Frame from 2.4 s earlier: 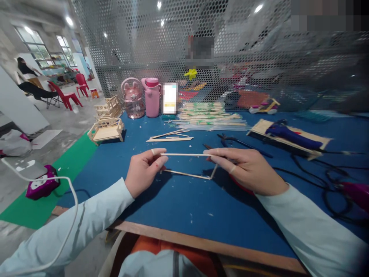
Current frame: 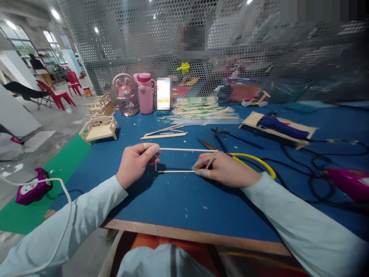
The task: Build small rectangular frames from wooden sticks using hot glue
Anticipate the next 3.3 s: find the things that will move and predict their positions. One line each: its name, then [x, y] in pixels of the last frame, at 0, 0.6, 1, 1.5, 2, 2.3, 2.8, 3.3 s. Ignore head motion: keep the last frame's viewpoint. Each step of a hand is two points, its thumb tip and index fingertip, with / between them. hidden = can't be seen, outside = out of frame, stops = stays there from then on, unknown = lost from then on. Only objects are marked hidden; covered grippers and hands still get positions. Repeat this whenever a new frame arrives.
blue hot glue gun: [280, 126] [280, 126] [280, 126] [264, 125] [269, 122] [292, 106] [299, 143] [260, 122]
right hand: [222, 171]/[220, 175] [220, 175]/[214, 165] [233, 162]/[223, 144] [296, 134]/[297, 124] [298, 122]/[302, 121] [306, 118]/[305, 125] [304, 162]/[304, 173] [284, 131]/[287, 122]

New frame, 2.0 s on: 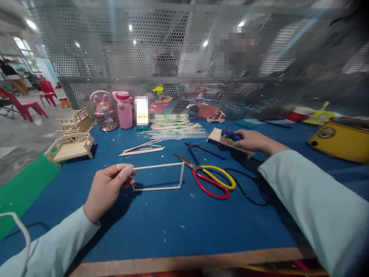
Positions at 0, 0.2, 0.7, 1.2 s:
blue hot glue gun: [234, 136] [246, 126] [250, 158] [227, 137]
right hand: [253, 137]/[256, 135] [256, 135]/[257, 140] [257, 174]/[259, 182] [245, 144]/[246, 136]

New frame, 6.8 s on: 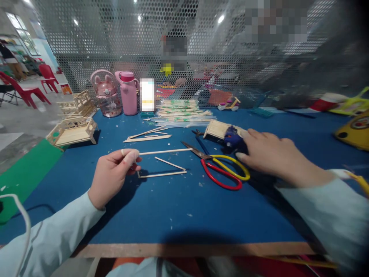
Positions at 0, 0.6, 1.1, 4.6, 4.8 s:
rectangular wooden stick frame: [163, 163] [162, 162] [165, 161] [171, 166] [169, 165]
blue hot glue gun: [236, 142] [250, 144] stops
left hand: [167, 151]/[167, 157] [165, 150]/[165, 156] [163, 150]/[163, 156] [157, 160]/[154, 157] [159, 161]/[158, 157]
right hand: [262, 147]/[262, 140] [206, 164]/[204, 167] [212, 159]/[211, 161] [213, 167]/[215, 172] [213, 165]/[214, 170]

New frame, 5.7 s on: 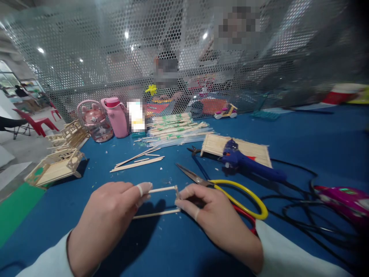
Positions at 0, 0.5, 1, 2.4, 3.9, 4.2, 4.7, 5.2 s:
right hand: [203, 198]/[204, 205] [202, 199]/[204, 205] [202, 198]/[202, 205] [203, 199]/[207, 208] [203, 199]/[205, 207] [202, 200]/[199, 183] [202, 194]/[194, 196] [201, 195]/[197, 202]

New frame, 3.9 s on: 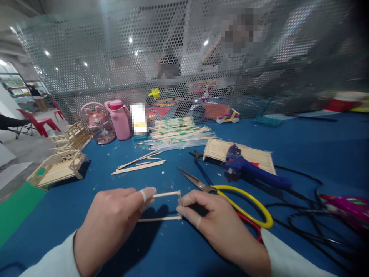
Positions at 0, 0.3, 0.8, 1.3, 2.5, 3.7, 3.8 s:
left hand: [174, 200]/[180, 193] [174, 201]/[180, 193] [174, 200]/[180, 192] [174, 199]/[180, 192] [173, 201]/[180, 195] [172, 208]/[172, 167] [159, 208]/[165, 183]
right hand: [205, 204]/[207, 212] [204, 205]/[201, 188] [205, 199]/[195, 201] [203, 200]/[199, 207] stops

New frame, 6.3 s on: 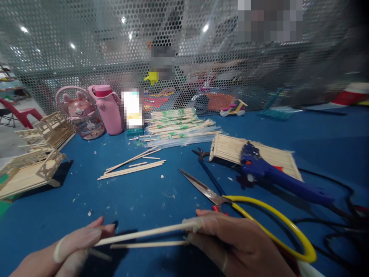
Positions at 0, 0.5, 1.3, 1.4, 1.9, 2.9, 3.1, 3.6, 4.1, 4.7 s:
rectangular wooden stick frame: [143, 239] [129, 238] [114, 236] [114, 234] [124, 207] [138, 216] [136, 221] [135, 229] [145, 220] [146, 218]
right hand: [214, 231]/[206, 229] [210, 227]/[201, 223] [192, 220]/[192, 223] [193, 223]/[193, 224] [203, 202]/[209, 202] [208, 211]/[202, 202] [204, 215]/[202, 209] [201, 201]/[200, 203] stops

